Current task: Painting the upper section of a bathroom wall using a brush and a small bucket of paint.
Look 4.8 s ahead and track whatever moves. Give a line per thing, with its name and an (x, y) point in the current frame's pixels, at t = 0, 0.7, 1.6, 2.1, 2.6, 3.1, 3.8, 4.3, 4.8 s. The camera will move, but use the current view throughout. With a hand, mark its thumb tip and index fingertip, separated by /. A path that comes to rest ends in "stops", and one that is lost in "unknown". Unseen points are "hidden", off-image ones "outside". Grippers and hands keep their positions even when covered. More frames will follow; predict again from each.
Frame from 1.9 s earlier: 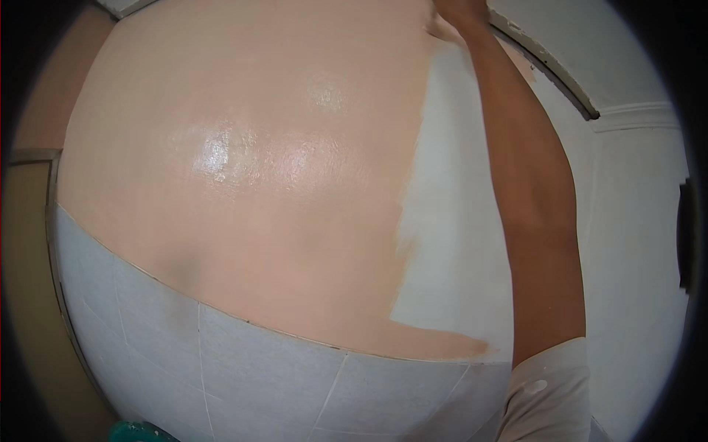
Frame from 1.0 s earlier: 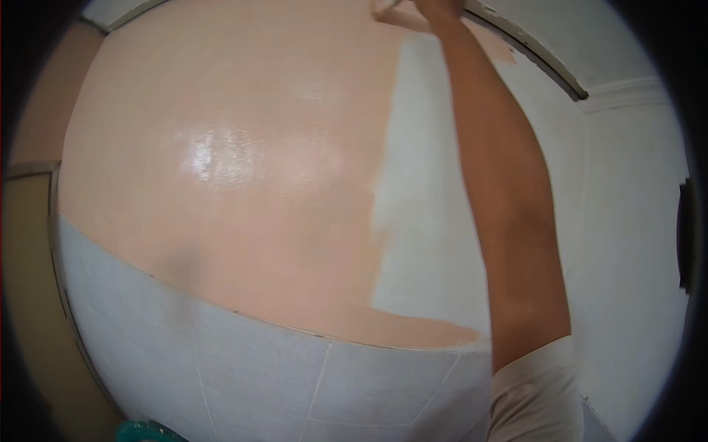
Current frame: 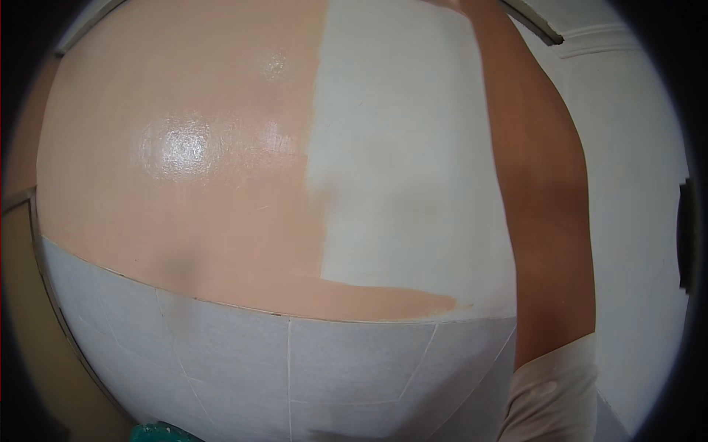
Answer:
paintbrush with orange-tipped handle: (525, 105) (483, 310) outside outside outside (348, 434) (378, 189) (374, 259) (409, 108)
right hand: outside (511, 331)/(501, 328) outside outside outside (366, 432)/(357, 432) (391, 188)/(389, 180) (390, 260)/(384, 251) (409, 118)/(407, 108)

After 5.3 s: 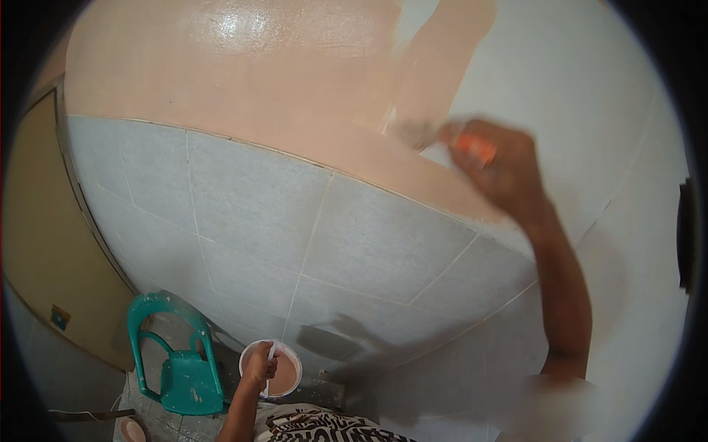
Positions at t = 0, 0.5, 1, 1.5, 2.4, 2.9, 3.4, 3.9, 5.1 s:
paintbrush with orange-tipped handle: (437, 136) (403, 200) (404, 148) (448, 26) (314, 134) (269, 164) (265, 48) outside hidden
small white paint bucket: (271, 369) (269, 371) (268, 371) (271, 370) (267, 368) (262, 370) (265, 367) (268, 352) (278, 346)
left hand: (269, 343)/(276, 355) (266, 345)/(274, 357) (265, 345)/(274, 357) (268, 344)/(276, 357) (269, 342)/(277, 354) (264, 343)/(273, 355) (262, 340)/(271, 354) (261, 333)/(265, 346) (268, 331)/(275, 344)
right hand: (454, 147)/(452, 138) (417, 216)/(412, 207) (414, 169)/(403, 159) (461, 46)/(455, 32) (327, 144)/(320, 140) (280, 171)/(278, 164) (255, 69)/(262, 63) outside unknown

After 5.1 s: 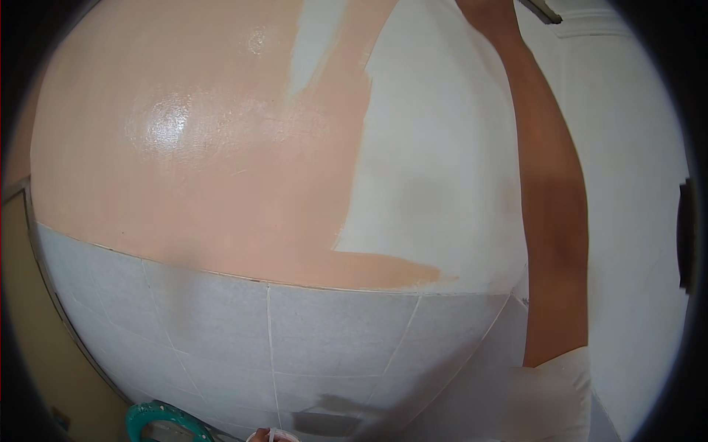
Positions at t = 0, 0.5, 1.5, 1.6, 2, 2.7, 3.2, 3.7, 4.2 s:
paintbrush with orange-tipped handle: hidden (363, 163) (374, 94) (402, 39) (418, 55) (301, 421) outside (297, 439) (324, 429)
small white paint bucket: (274, 438) (275, 439) outside outside outside outside outside outside outside
left hand: (260, 426)/(271, 436) (262, 428)/(273, 438) (265, 429)/(274, 441) (259, 430)/(268, 441) (261, 436)/outside (250, 419)/(265, 429) (248, 420)/(262, 430) (251, 421)/(266, 432) (250, 415)/(266, 426)
right hand: outside (378, 183)/(373, 176) (396, 101)/(388, 99) (418, 41)/(410, 38) (426, 66)/(419, 55) (306, 417)/(302, 414) outside (304, 439)/(302, 435) (342, 425)/(334, 427)

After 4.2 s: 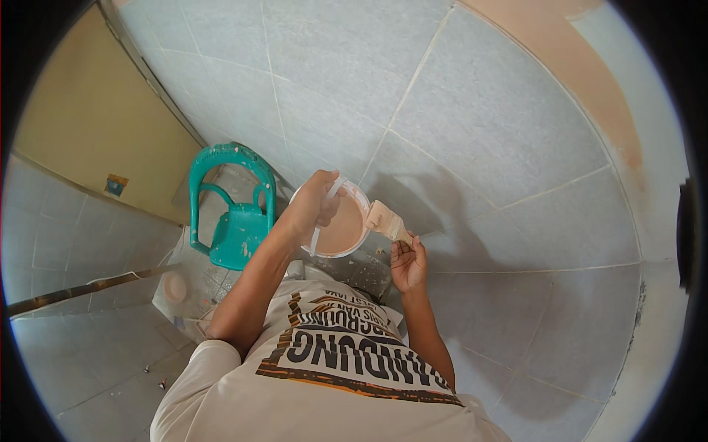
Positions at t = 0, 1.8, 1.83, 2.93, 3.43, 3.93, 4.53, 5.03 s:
small white paint bucket: (331, 217) (338, 188) (337, 188) (336, 193) (340, 194) (330, 196) (329, 216) (332, 223)
left hand: (331, 173)/(342, 194) (330, 176)/(339, 186) (330, 176)/(339, 186) (332, 179)/(341, 193) (335, 186)/(344, 194) (332, 181)/(338, 198) (333, 189)/(335, 206) (337, 193)/(342, 209)

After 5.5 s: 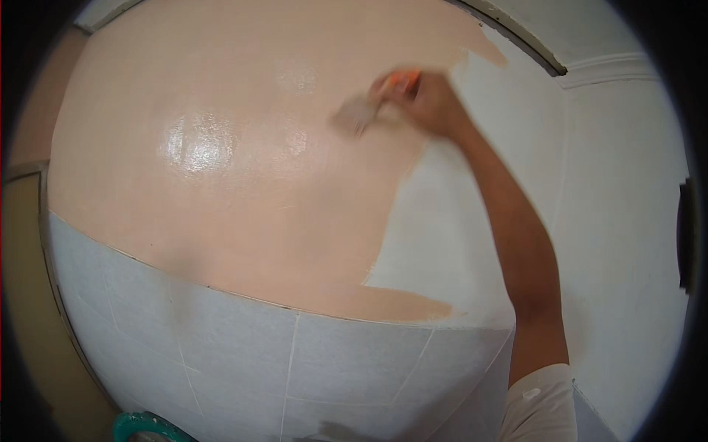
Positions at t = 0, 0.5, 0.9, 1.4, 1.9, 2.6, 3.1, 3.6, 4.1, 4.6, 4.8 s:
paintbrush with orange-tipped handle: (374, 101) (400, 41) (396, 22) (298, 292) (498, 39) (487, 219) (439, 351) (362, 441) outside outside outside
left hand: outside outside outside outside outside outside outside (295, 438)/outside (307, 440)/outside (312, 439)/outside (314, 438)/outside
right hand: (379, 93)/(378, 89) (403, 49)/(400, 40) (396, 28)/(393, 19) (315, 284)/(302, 279) (501, 42)/(503, 40) (508, 75)/(505, 69) (442, 368)/(446, 360) (376, 441)/(371, 440) outside outside outside

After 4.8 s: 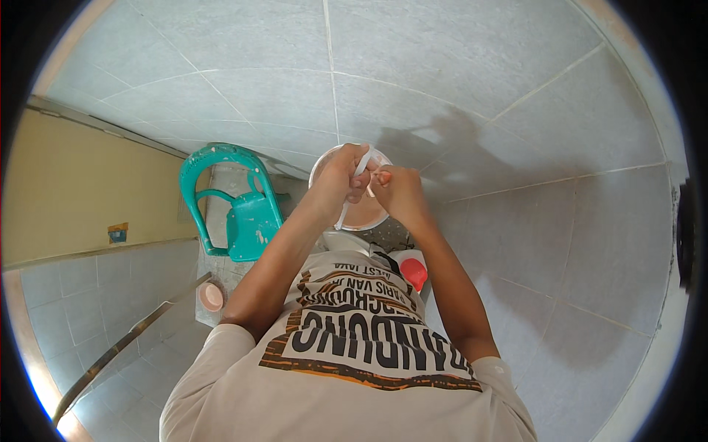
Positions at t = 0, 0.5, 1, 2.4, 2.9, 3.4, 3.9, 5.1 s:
paintbrush with orange-tipped handle: (378, 177) (397, 189) (415, 199) (673, 184) (675, 181) (623, 80) (645, 127) outside
small white paint bucket: (352, 188) (355, 186) (371, 188) (365, 192) stops
left hand: (363, 146)/(374, 169) (359, 146)/(372, 168) (352, 143)/(367, 165) (353, 145)/(360, 167) stops
right hand: (377, 183)/(378, 176) (409, 186)/(404, 181) (437, 205)/(428, 200) (665, 187)/(672, 188) (665, 176)/(674, 183) (618, 113)/(633, 110) (628, 124)/(649, 130) (526, 24)/(556, 12)

